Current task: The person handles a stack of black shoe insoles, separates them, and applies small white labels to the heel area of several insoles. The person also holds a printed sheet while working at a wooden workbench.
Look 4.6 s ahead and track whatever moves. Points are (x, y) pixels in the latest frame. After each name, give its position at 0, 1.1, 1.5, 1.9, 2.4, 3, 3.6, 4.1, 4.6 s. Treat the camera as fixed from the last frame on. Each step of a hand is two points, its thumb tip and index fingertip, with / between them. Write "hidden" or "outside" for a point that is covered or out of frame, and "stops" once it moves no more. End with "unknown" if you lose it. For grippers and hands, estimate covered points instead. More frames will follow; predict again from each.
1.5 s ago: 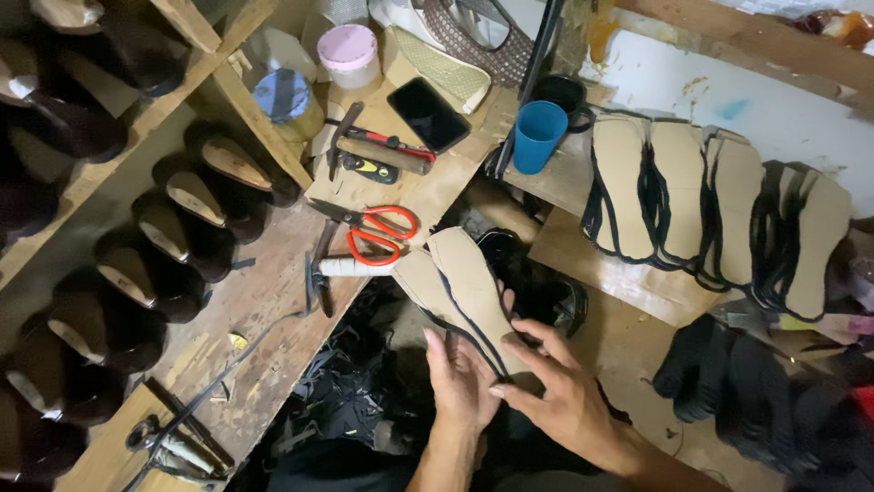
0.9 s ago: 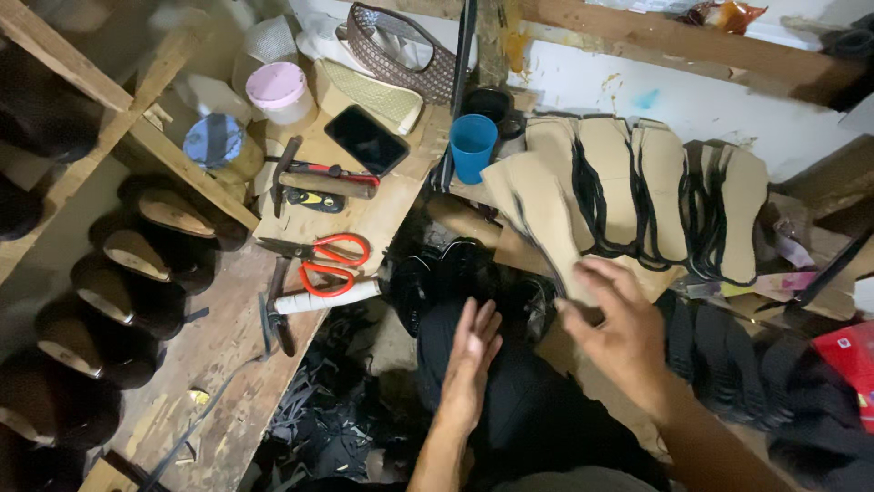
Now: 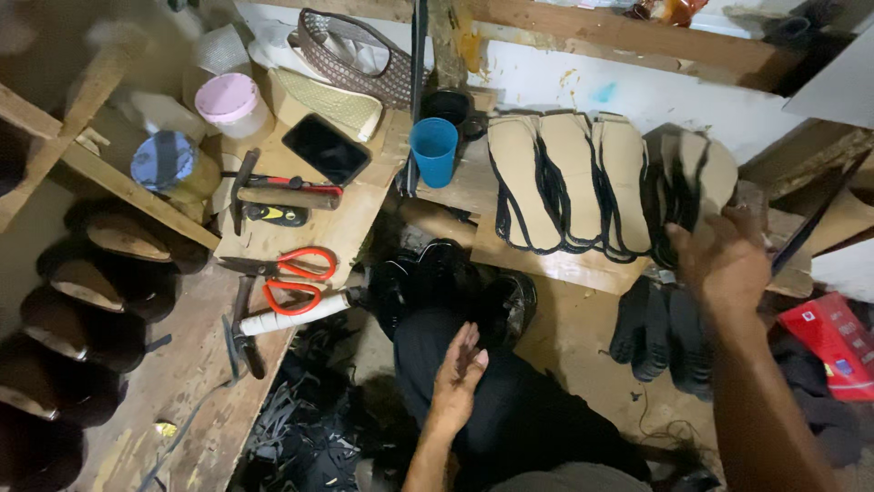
small bunch of tan-backed insoles: (707, 184) (722, 221) (722, 221) (722, 221) hidden hidden hidden hidden hidden
thick stack of black and tan insoles: (523, 182) (523, 182) (495, 183) (496, 200) (328, 375) (34, 472) (12, 474) outside outside
left hand: (482, 357)/(467, 325) (484, 349)/(472, 315) (483, 349)/(471, 315) (467, 344)/(459, 320) (360, 368)/(353, 347) outside outside outside/(169, 470) outside/(165, 465)
right hand: (676, 234)/(704, 225) (497, 181)/(504, 156) (480, 183)/(535, 128) (493, 198)/(551, 147) (397, 417)/(384, 328) (180, 439)/(124, 366) (178, 435)/(155, 380) (236, 487)/(159, 447) outside/(203, 440)

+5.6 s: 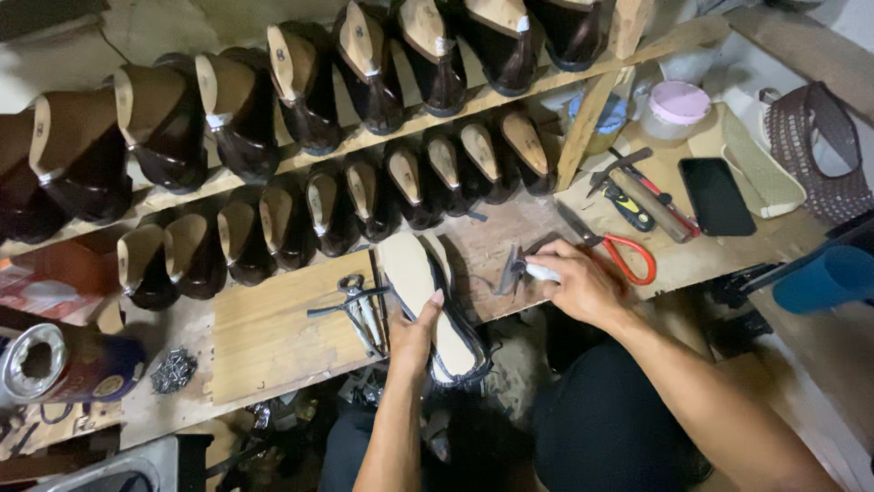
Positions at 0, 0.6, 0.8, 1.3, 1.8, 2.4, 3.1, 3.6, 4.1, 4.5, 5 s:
thick stack of black and tan insoles: (432, 303) (433, 305) (434, 307) (436, 336) (431, 337) (421, 344) (424, 337) (402, 359) (414, 343) (420, 356) (420, 329)
hammer with white-wrapped handle: (546, 273) (642, 239) stops
thin bunch of tan-backed insoles: hidden hidden hidden hidden hidden hidden hidden hidden hidden (486, 271) (520, 264)
left hand: (438, 297)/(426, 293) (437, 299)/(426, 295) (419, 312)/(445, 296) (430, 352)/(455, 334) (435, 358)/(439, 335) (414, 350)/(428, 325) (398, 344)/(438, 315) (355, 367)/(403, 323) (373, 356)/(424, 312) (364, 359)/(420, 315) (383, 339)/(434, 299)
right hand: (544, 280)/(525, 253) (594, 243)/(584, 217) (487, 373)/(483, 329) (474, 401)/(485, 349) (474, 400)/(480, 348) (516, 331)/(525, 287) (471, 398)/(477, 352) (479, 323)/(478, 288) (458, 396)/(456, 358) (511, 323)/(518, 298) (471, 389)/(462, 357)

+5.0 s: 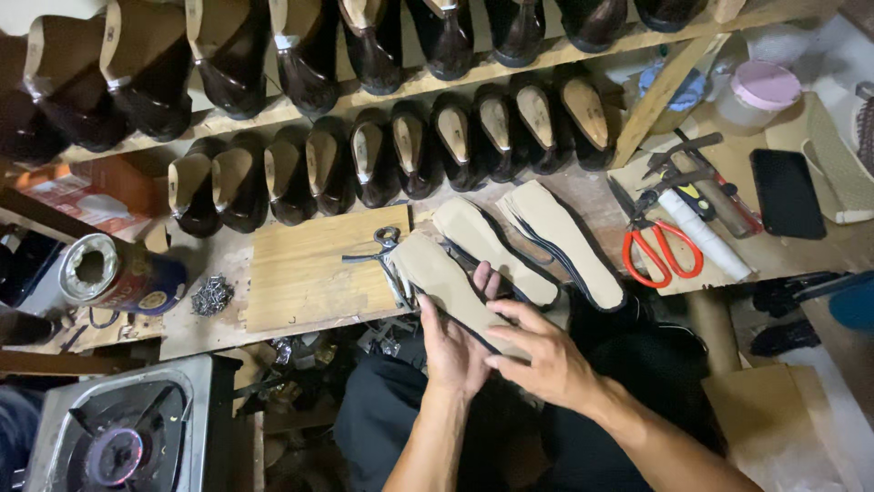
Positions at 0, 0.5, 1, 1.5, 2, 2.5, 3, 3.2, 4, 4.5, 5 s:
thick stack of black and tan insoles: (453, 294) (486, 246) (551, 224) (560, 237) (508, 292) (488, 250) (475, 240) (481, 243) (505, 256) (501, 264) (506, 279)
hammer with white-wrapped handle: (696, 228) (696, 228) (696, 228) (696, 228) (696, 228) (696, 228) (696, 228) (696, 228) (696, 228) (696, 228) (685, 258)
left hand: (417, 298)/(471, 266) (438, 325)/(463, 306) (462, 336)/(480, 316) (482, 336)/(498, 315) (501, 303)/(510, 283) (507, 281)/(490, 241) (484, 274)/(459, 237) (476, 265)/(447, 202) (477, 255)/(438, 212) (516, 309)/(478, 277) (505, 316)/(482, 281)
right hand: (497, 359)/(493, 327) (513, 299)/(509, 262) (570, 287)/(581, 249) (582, 311)/(581, 243) (547, 361)/(546, 298) (499, 282)/(508, 215) (510, 278)/(511, 209) (523, 269)/(510, 215) (510, 272)/(523, 249) (510, 277)/(519, 267) (766, 326)/(772, 306)

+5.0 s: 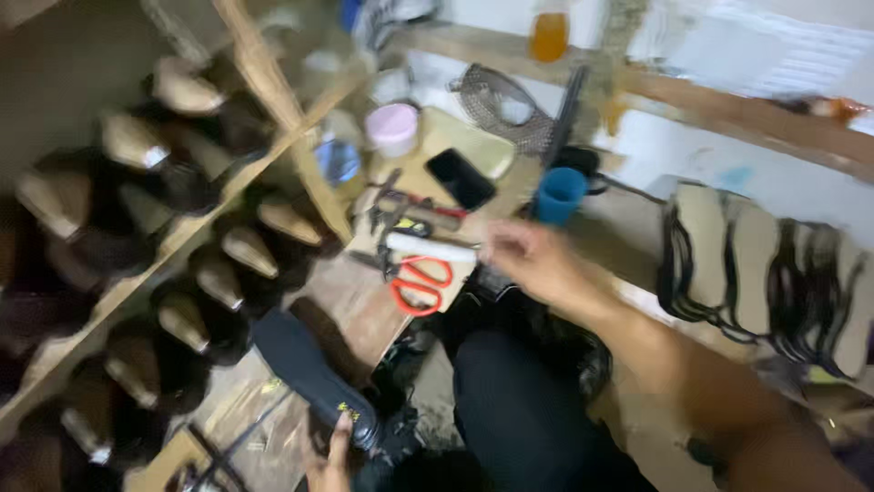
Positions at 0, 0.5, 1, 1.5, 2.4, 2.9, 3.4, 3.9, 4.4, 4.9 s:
thick stack of black and tan insoles: (317, 379) (300, 380) (294, 393) (283, 366) stops
hammer with white-wrapped handle: (426, 247) (413, 231) stops
white printed label sheet: (785, 57) (754, 46) (769, 21) (437, 427) (361, 424) (375, 424) (353, 426) (361, 431) (362, 440) (372, 442)
left hand: (346, 404)/(311, 392) (360, 380)/(319, 365) (341, 404)/(300, 388) (403, 466)/(388, 430) (332, 480)/(356, 442) (366, 464)/(381, 445) (364, 452)/(388, 446) (372, 457)/(388, 440) (395, 463)/(406, 456) (394, 460)/(407, 450)
right hand: (486, 260)/(484, 242) (822, 53)/(818, 11) (809, 8)/(812, 0) (434, 401)/(420, 398) (399, 407)/(388, 366) (408, 408)/(399, 373) (408, 461)/(398, 438) (406, 451)/(393, 426) (409, 462)/(393, 436) (414, 459)/(398, 436)

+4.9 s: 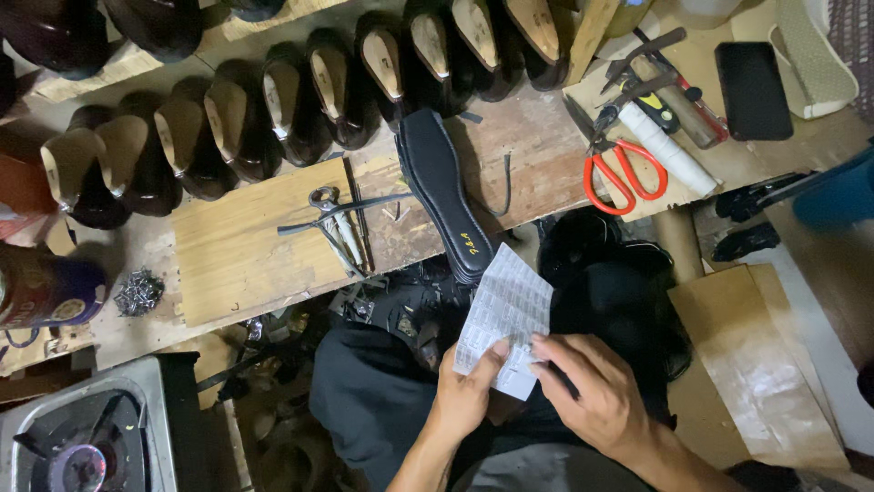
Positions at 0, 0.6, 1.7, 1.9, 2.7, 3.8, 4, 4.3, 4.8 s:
white printed label sheet: (504, 323) (494, 360) (489, 348) (477, 359) (471, 367) (476, 353) hidden hidden hidden
black insole with gold logo: hidden (441, 185) (441, 185) (437, 178) (468, 162) (501, 152) stops
left hand: (501, 346)/(511, 345) (496, 369)/(498, 354) (495, 348)/(473, 295) (481, 357)/(476, 316) (479, 356)/(477, 340) (490, 345)/(490, 335) unknown
right hand: (535, 367)/(540, 341) (555, 325)/(563, 281) (459, 196)/(466, 145) (454, 204)/(457, 154) (484, 218)/(498, 174) (465, 205)/(472, 169) stops

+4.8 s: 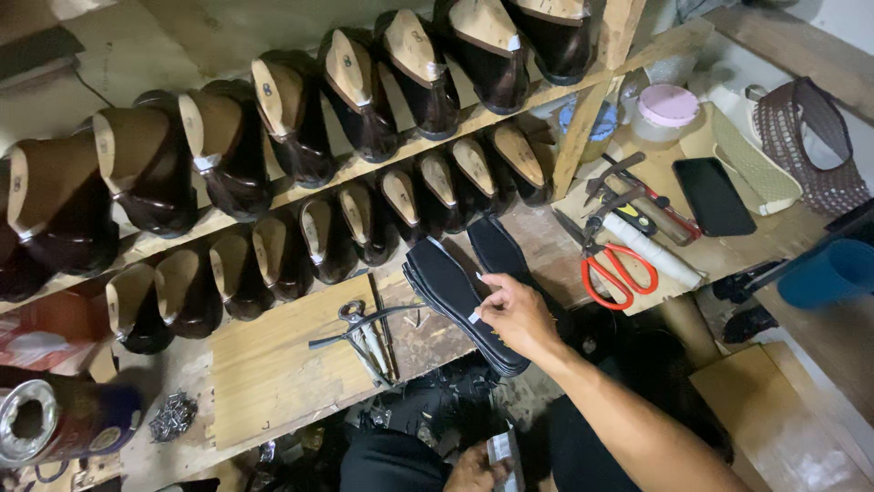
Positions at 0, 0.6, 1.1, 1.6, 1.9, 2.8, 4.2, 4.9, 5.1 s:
black insole with gold logo: (463, 298) (455, 291) (516, 273) (509, 267) (509, 267) hidden hidden hidden hidden
black insole with gold logo: hidden hidden (466, 302) (466, 302) (466, 302) (501, 281) (526, 286) stops
right hand: (477, 310)/(481, 276) (472, 341)/(475, 304) (521, 299)/(528, 270) (474, 313)/(480, 310) (469, 312)/(479, 309) (514, 321)/(523, 304) (543, 449)/(537, 419) (550, 458)/(543, 433) (545, 455)/(530, 429)

